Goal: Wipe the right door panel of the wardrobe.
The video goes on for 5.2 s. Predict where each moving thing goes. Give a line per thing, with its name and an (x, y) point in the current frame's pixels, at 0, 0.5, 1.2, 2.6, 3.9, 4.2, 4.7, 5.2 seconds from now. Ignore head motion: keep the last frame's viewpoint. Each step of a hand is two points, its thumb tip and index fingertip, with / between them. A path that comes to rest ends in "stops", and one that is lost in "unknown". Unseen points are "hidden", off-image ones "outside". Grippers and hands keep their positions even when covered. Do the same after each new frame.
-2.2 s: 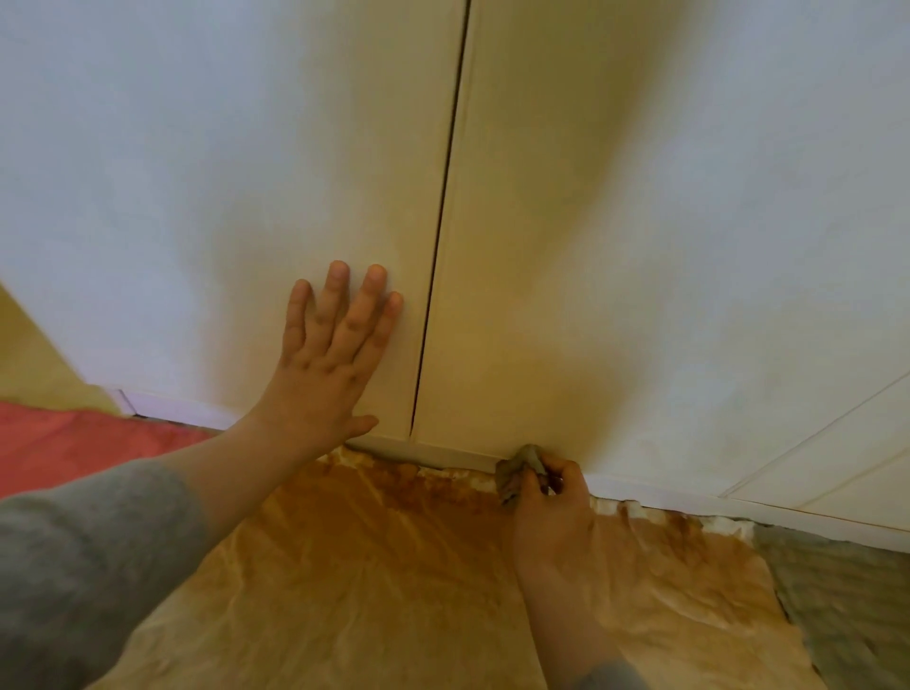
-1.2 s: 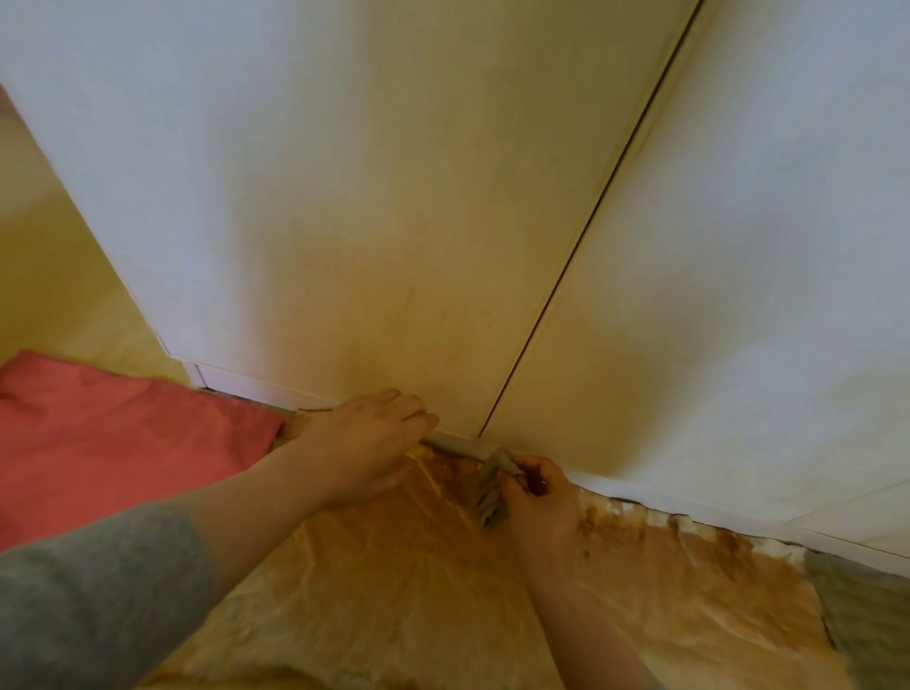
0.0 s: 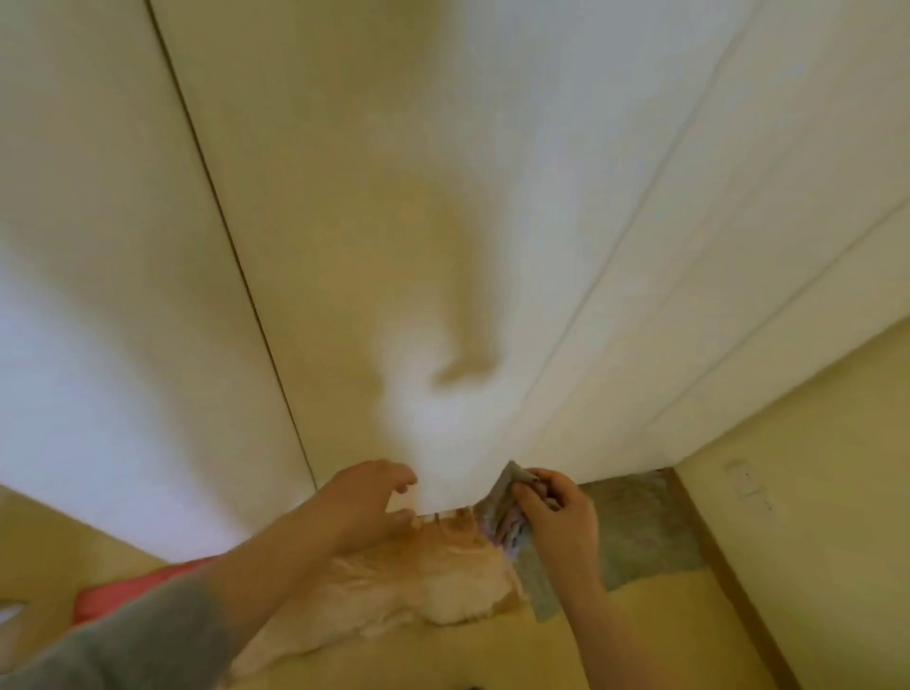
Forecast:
stained gray and purple cleaning cloth: (509, 505) (897, 413) outside outside outside outside outside outside
left hand: (418, 507)/(421, 472) (750, 401)/(729, 358) outside outside outside outside outside outside
right hand: (518, 488)/(517, 482) outside outside outside outside outside outside outside

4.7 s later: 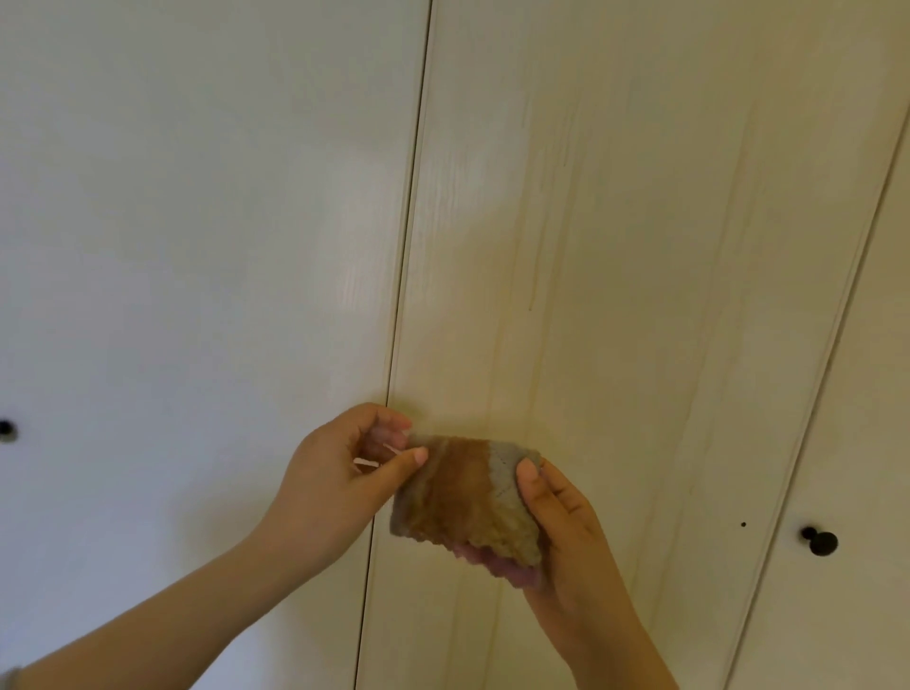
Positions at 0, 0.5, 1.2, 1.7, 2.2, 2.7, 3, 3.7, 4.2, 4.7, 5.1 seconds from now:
stained gray and purple cleaning cloth: (468, 505) (473, 479) (622, 51) outside outside outside outside outside outside outside outside
left hand: (420, 453)/(412, 435) (450, 484)/(473, 486) (403, 110)/(413, 93) outside outside outside outside outside outside (544, 17)/outside (549, 21)/outside
right hand: (516, 464)/(476, 475) (483, 449)/(478, 441) (602, 55)/(603, 14) outside outside outside outside outside outside outside outside

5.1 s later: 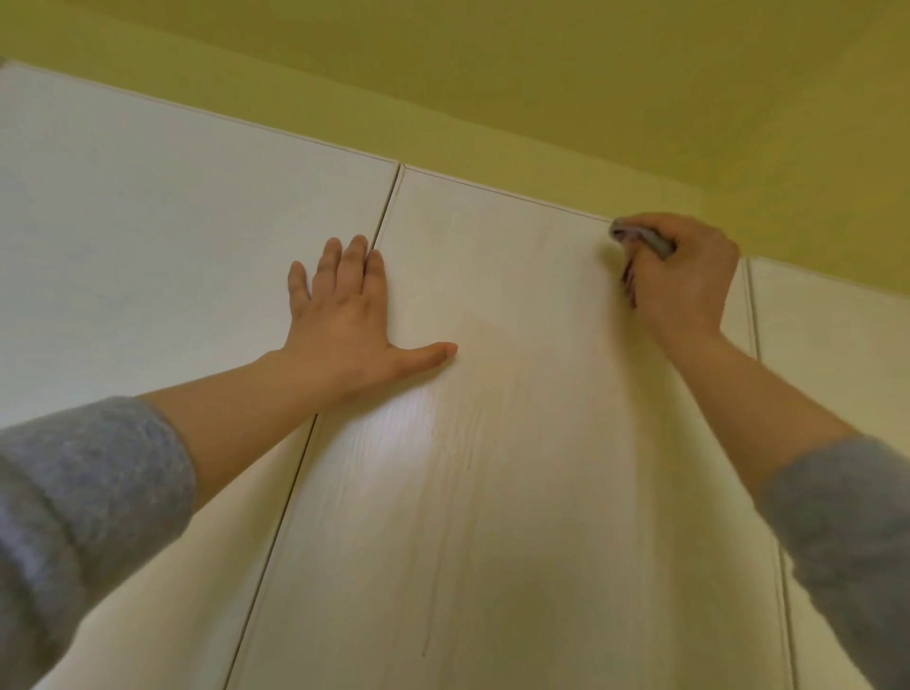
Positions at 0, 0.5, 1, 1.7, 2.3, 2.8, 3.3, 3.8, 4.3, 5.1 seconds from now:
stained gray and purple cleaning cloth: (640, 242) (611, 341) (657, 275) (717, 292) (738, 293) (666, 405) (458, 325) (404, 253) (444, 293) (531, 277)
left hand: (451, 344)/(373, 245) (450, 345)/(369, 245) (465, 343)/(368, 243) (470, 338)/(370, 243) (468, 340)/(371, 246) (448, 349)/(363, 246) (275, 404)/(238, 296) (261, 409)/(230, 291) (265, 410)/(230, 292) (318, 503)/(256, 330)
right hand: (635, 242)/(609, 229) (602, 343)/(584, 325) (650, 283)/(632, 268) (709, 301)/(691, 286) (733, 295)/(712, 282) (650, 401)/(637, 372) (453, 325)/(427, 311) (400, 253)/(381, 248) (446, 301)/(416, 279) (526, 278)/(509, 270)

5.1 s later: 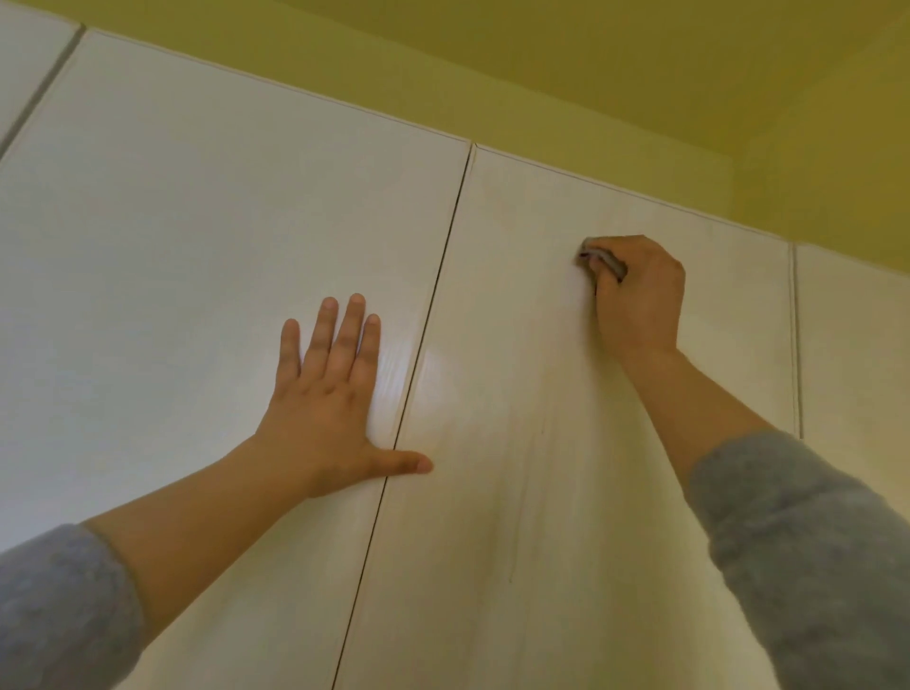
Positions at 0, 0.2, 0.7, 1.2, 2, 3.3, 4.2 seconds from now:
stained gray and purple cleaning cloth: (601, 260) (561, 309) (640, 276) (649, 374) (739, 309) (794, 345) (728, 477)
left hand: (436, 458)/(365, 307) (437, 452)/(364, 304) (498, 467)/(395, 318) (498, 467)/(394, 319) (502, 468)/(399, 320) (508, 472)/(402, 324) (468, 477)/(368, 349)
right hand: (596, 262)/(580, 252) (564, 319)/(545, 304) (635, 277)/(615, 264) (636, 371)/(621, 347) (731, 314)/(712, 290) (787, 354)/(768, 326) (712, 468)/(702, 445)

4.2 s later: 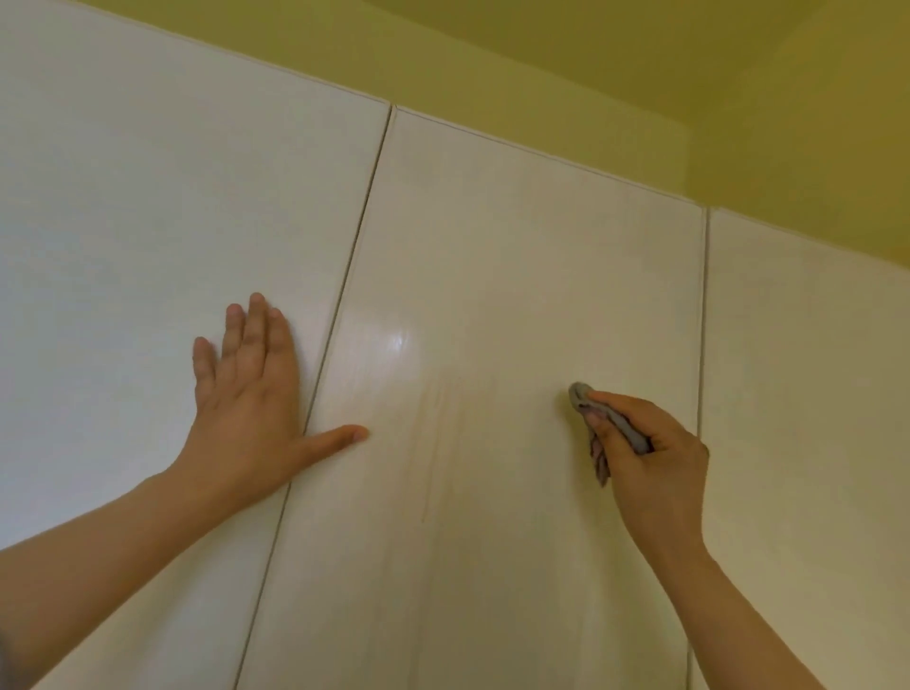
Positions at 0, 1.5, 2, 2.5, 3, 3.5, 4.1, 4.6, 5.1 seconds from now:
stained gray and purple cleaning cloth: (607, 421) (381, 405) (477, 312) (488, 409) (463, 515) (539, 390) (613, 351) (657, 359) (604, 506)
left hand: (370, 427)/(274, 308) (263, 446)/(244, 367) (298, 450)/(245, 365) (330, 467)/(260, 373) (369, 484)/(281, 376) stops
right hand: (596, 414)/(587, 393) (393, 411)/(370, 394) (473, 310)/(463, 299) (491, 412)/(470, 392) (470, 510)/(449, 491) (541, 397)/(527, 377) (610, 361)/(601, 340) (649, 366)/(638, 339) (606, 515)/(590, 484)

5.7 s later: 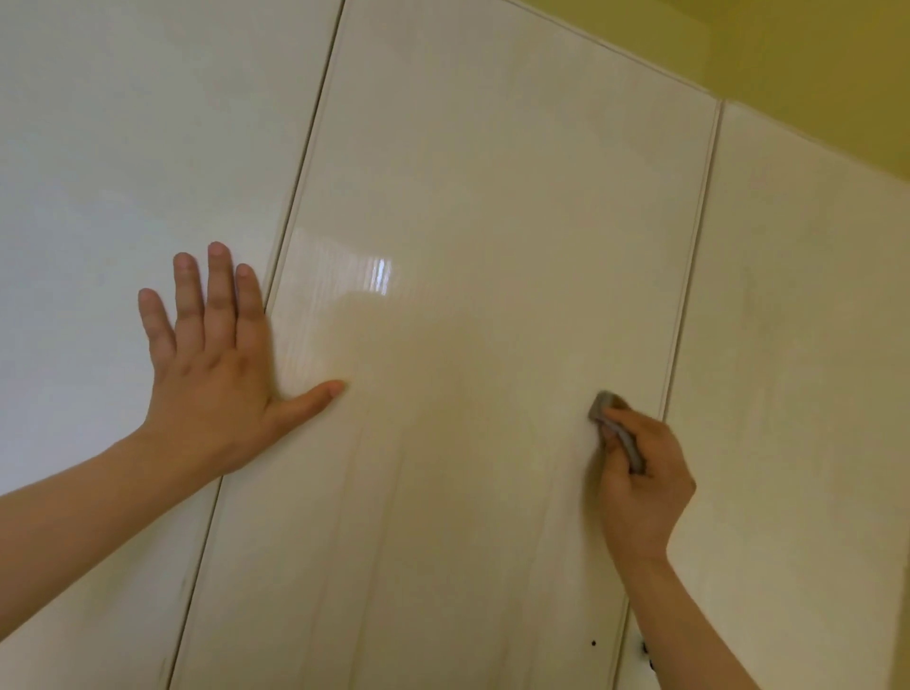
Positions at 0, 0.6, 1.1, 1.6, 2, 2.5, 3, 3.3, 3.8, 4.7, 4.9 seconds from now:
stained gray and purple cleaning cloth: (617, 430) (592, 496) (676, 331) (490, 374) (447, 410) (309, 348) (255, 457) (306, 273) (367, 333) (434, 301) (390, 454)
left hand: (343, 376)/(239, 265) (345, 376)/(240, 266) (320, 395)/(233, 305) (297, 400)/(232, 304) (218, 419)/(210, 342) (155, 464)/(174, 373) (149, 465)/(173, 375) (163, 457)/(176, 374) (207, 446)/(187, 367) (298, 501)/(228, 384) (296, 514)/(230, 390)
right hand: (612, 432)/(605, 412) (585, 494)/(580, 473) (669, 326)/(666, 305) (490, 361)/(479, 339) (442, 400)/(428, 372) (315, 346)/(311, 322) (266, 455)/(244, 437) (308, 268)/(295, 254) (382, 334)/(359, 315) (438, 299)/(425, 282) (401, 447)/(381, 438)

